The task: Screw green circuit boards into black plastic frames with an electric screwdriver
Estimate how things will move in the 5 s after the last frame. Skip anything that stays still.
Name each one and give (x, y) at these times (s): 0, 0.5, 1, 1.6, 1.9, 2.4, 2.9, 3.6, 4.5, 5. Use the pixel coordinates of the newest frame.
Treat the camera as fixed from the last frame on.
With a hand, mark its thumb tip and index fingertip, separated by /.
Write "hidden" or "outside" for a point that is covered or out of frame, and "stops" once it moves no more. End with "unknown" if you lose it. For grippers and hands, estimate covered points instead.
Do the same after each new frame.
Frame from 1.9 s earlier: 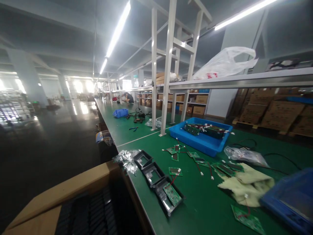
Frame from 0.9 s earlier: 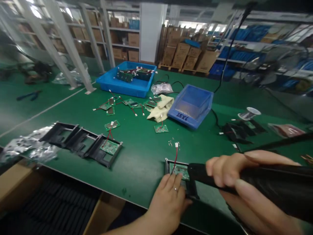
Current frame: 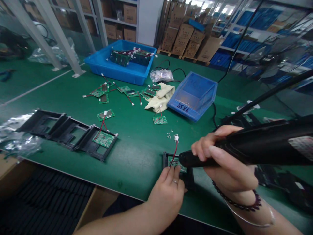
black electric screwdriver: (249, 147) (250, 164) (255, 151) (220, 112) outside hidden hidden outside hidden hidden
black plastic frame with green circuit board: (179, 170) (179, 170) (177, 168) (178, 169) (180, 173) (184, 173) (184, 173) (172, 168) (168, 163) (207, 158)
left hand: (187, 185)/(180, 180) (186, 185)/(181, 180) (184, 184)/(179, 178) (186, 189)/(184, 185) (173, 168)/(175, 167) (190, 172)/(188, 175) (192, 173)/(187, 173) (190, 177)/(186, 174) (172, 177)/(174, 168) (171, 187)/(178, 177)
right hand: (213, 149)/(219, 138) (200, 165)/(208, 147) (204, 161)/(209, 133) (197, 111)/(207, 101) outside unknown

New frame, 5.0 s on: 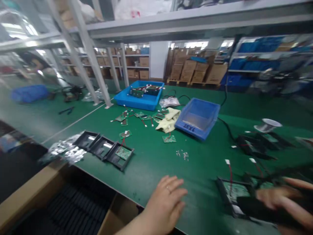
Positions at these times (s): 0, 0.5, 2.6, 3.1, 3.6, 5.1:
black electric screwdriver: hidden hidden outside (289, 188) (267, 182) outside
black plastic frame with green circuit board: (121, 156) (128, 160) (203, 173) stops
left hand: (181, 202)/(187, 192) (133, 171)/(136, 172) unknown

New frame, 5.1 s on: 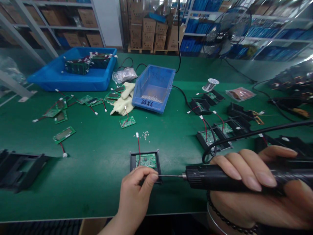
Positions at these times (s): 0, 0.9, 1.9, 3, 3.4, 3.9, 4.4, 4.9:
black electric screwdriver: (254, 178) (216, 184) (178, 123) (255, 154) (239, 161) (238, 161) (231, 160) (228, 158)
left hand: (154, 167)/(158, 178) (151, 175)/(153, 168) (146, 180)/(152, 171) (149, 141)/(149, 142) (131, 159)/(133, 166) (134, 160)/(134, 165) (134, 162)/(136, 163) (135, 162)/(141, 162)
right hand: outside/(286, 157) (187, 182)/(196, 164) (153, 130)/(157, 116) (239, 147)/(246, 132) (256, 154)/(257, 139) (253, 156)/(251, 138) (245, 157)/(242, 136) (242, 153)/(241, 135)

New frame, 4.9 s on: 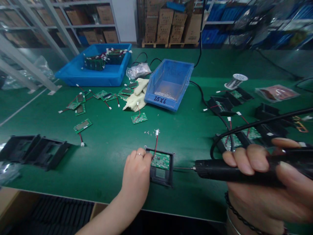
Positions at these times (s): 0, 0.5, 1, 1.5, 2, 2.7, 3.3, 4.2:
black electric screwdriver: (259, 170) (264, 171) (261, 171) (258, 170) (232, 181) (178, 203) (176, 205) (184, 181)
black plastic frame with green circuit board: (158, 166) (157, 166) (156, 167) (160, 164) (162, 167) (168, 172) stops
left hand: (145, 157)/(151, 159) (144, 153)/(149, 156) (144, 156)/(149, 157) (146, 155)/(151, 157) (154, 174)/(152, 167) (156, 189)/(162, 181) (156, 189)/(161, 181) (153, 187)/(164, 180)
right hand: (283, 166)/(281, 143) (290, 165)/(287, 145) (291, 169)/(289, 145) (271, 165)/(271, 143) unknown

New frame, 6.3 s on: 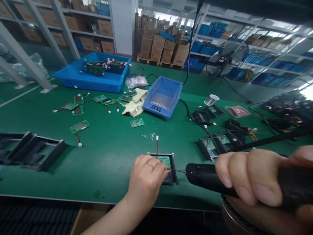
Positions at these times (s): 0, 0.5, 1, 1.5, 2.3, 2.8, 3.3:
black electric screwdriver: (254, 183) (239, 155) (223, 147) (227, 153) (240, 166) (233, 156) (234, 150)
left hand: (168, 164)/(166, 170) (171, 182)/(166, 179) (173, 181)/(167, 180) (170, 174)/(168, 173) (169, 168)/(168, 170) (176, 181)/(171, 179) (175, 181)/(170, 180)
right hand: (309, 202)/(305, 160) (200, 154)/(209, 137) (199, 150)/(205, 135) (214, 156)/(218, 136) (256, 174)/(256, 149) (210, 156)/(218, 139) (189, 149)/(199, 138)

